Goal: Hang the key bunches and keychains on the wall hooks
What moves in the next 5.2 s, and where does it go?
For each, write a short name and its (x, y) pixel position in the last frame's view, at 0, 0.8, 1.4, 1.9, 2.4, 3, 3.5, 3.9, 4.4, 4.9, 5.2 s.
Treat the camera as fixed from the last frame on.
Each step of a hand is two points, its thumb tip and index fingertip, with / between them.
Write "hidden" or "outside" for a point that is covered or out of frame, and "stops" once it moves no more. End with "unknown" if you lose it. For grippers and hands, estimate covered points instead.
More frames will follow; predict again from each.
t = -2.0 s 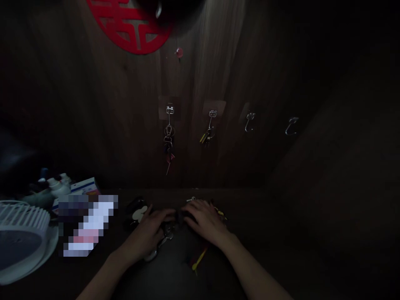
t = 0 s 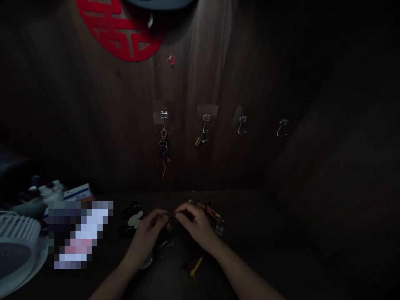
small dark key bunch: (173, 220) (176, 218) (177, 218) (175, 219) (172, 218) (196, 202) (214, 140) (210, 139) (205, 140) stops
left hand: (169, 215)/(170, 222) (177, 224)/(178, 219) (174, 218)/(180, 222) (171, 218)/(174, 222) (170, 216)/(174, 220) (172, 217)/(176, 230) (172, 220)/(177, 229) (172, 217)/(176, 228) (158, 208)/(163, 212) (146, 204)/(148, 202) (150, 214)/(156, 210)
right hand: (177, 214)/(174, 216) (178, 209)/(179, 213) (180, 207)/(180, 212) (177, 217)/(175, 207) (176, 221)/(175, 217) (195, 194)/(195, 197) (214, 134)/(215, 137) (209, 131)/(209, 135) (206, 147)/(204, 148) (196, 188)/(192, 188) (185, 213)/(180, 215)

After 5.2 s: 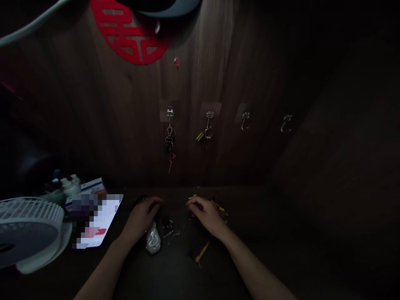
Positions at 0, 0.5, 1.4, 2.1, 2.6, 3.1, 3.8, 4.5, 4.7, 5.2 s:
dull metal key bunch: (166, 222) (166, 220) (171, 217) (175, 214) (177, 212) (179, 211) (182, 208) (201, 188) (210, 164) (213, 134)
left hand: (158, 205)/(163, 202) (158, 218)/(166, 215) (173, 205)/(173, 207) (173, 205)/(174, 205) (175, 207)/(177, 209) (176, 208)/(179, 202) (179, 212)/(181, 205) (182, 215)/(183, 218) stops
right hand: (190, 204)/(186, 206) (183, 216)/(177, 218) (173, 222)/(174, 215) (180, 216)/(178, 205) (183, 207)/(181, 205) (182, 209)/(181, 211) (186, 199)/(185, 202) (203, 178)/(204, 180) (213, 160)/(212, 161) (217, 125)/(216, 127)

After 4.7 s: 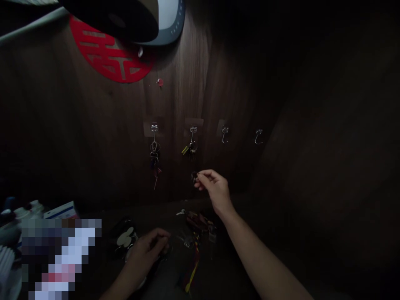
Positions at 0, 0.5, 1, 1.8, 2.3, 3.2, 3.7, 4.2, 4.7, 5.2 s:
dull metal key bunch: (196, 179) (197, 149) (192, 152) stops
silver key bunch: (158, 256) (158, 256) (158, 256) (158, 256) (158, 256) (158, 256) (168, 236) (167, 243) (162, 239) (167, 239)
left hand: (168, 237)/(171, 240) (169, 237)/(170, 241) (168, 236)/(170, 241) (166, 234)/(168, 237) (140, 217)/(141, 217) (143, 225)/(147, 221) (165, 240)/(168, 233) (163, 235)/(168, 236) (160, 228)/(161, 238) (161, 235)/(167, 228)
right hand: (198, 175)/(198, 175) (200, 141)/(199, 143) (199, 148)/(198, 151) (192, 164)/(189, 153) (188, 193)/(183, 191) (172, 242)/(169, 244) (172, 227)/(170, 229) (168, 229)/(168, 229) (166, 237)/(163, 235) (167, 229)/(168, 233)

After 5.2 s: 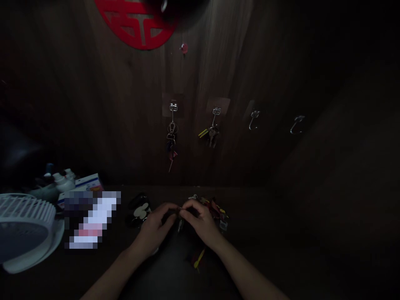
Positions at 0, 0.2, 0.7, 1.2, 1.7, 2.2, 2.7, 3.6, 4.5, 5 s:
silver key bunch: (181, 220) (182, 220) (180, 215) (205, 188) (217, 135) (215, 138) stops
silver key bunch: (196, 223) (196, 223) (196, 223) (196, 223) (196, 223) (196, 223) (196, 223) hidden (180, 215) (183, 219)
red and yellow lanyard: (214, 213) (214, 213) (214, 213) (214, 213) (214, 213) (214, 213) (214, 213) (226, 233) (216, 234) (219, 215)
left hand: (175, 215)/(180, 209) (176, 214)/(180, 216) (175, 213)/(178, 215) (176, 221)/(182, 215) (177, 226)/(184, 220) (178, 227)/(184, 224) (179, 227)/(184, 227) (194, 241)/(207, 230) (182, 213)/(183, 217) (185, 214)/(189, 211)
right hand: (181, 211)/(182, 214) (181, 211)/(182, 214) (184, 209)/(183, 213) (210, 180)/(210, 183) (224, 122)/(224, 124) (223, 141)/(221, 142) (213, 194)/(211, 195) (225, 201)/(221, 198) (211, 209)/(204, 209) (192, 220)/(189, 212)

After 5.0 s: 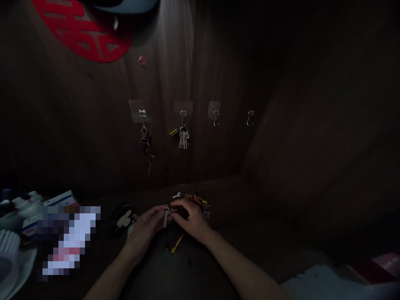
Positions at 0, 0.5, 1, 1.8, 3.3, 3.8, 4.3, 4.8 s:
silver key bunch: (167, 216) (172, 216) (173, 223) (168, 219) (189, 133) (190, 137) stops
right hand: (173, 214)/(169, 208) (174, 211)/(172, 210) (172, 211)/(172, 213) (172, 213)/(171, 213) (186, 121)/(185, 125) (186, 146)/(187, 142) (196, 186)/(194, 186) (197, 193)/(194, 193)

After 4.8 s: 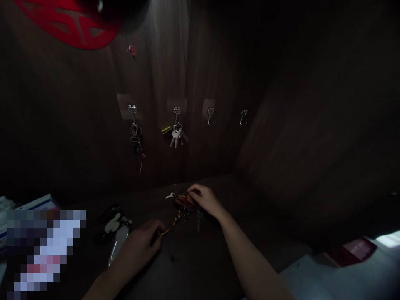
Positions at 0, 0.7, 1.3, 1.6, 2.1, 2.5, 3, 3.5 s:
red and yellow lanyard: (184, 209) (180, 209) (186, 210) (185, 212) (170, 220) stops
dark strap keychain: hidden (171, 211) (171, 211) (171, 211) (165, 212) (167, 202) (161, 208) (155, 211)
left hand: (158, 238)/(165, 236) (143, 222)/(146, 228) (151, 243)/(157, 253) (162, 241)/(153, 256) (157, 224)/(161, 225) (163, 218)/(170, 210) (155, 211)/(161, 206) (158, 211)/(161, 206)
right hand: (191, 193)/(187, 193) (195, 203)/(192, 197) (207, 197)/(203, 198) (186, 199)/(184, 199) (169, 217)/(170, 216) (169, 201)/(166, 203) (164, 207)/(161, 213) (158, 217)/(158, 217)

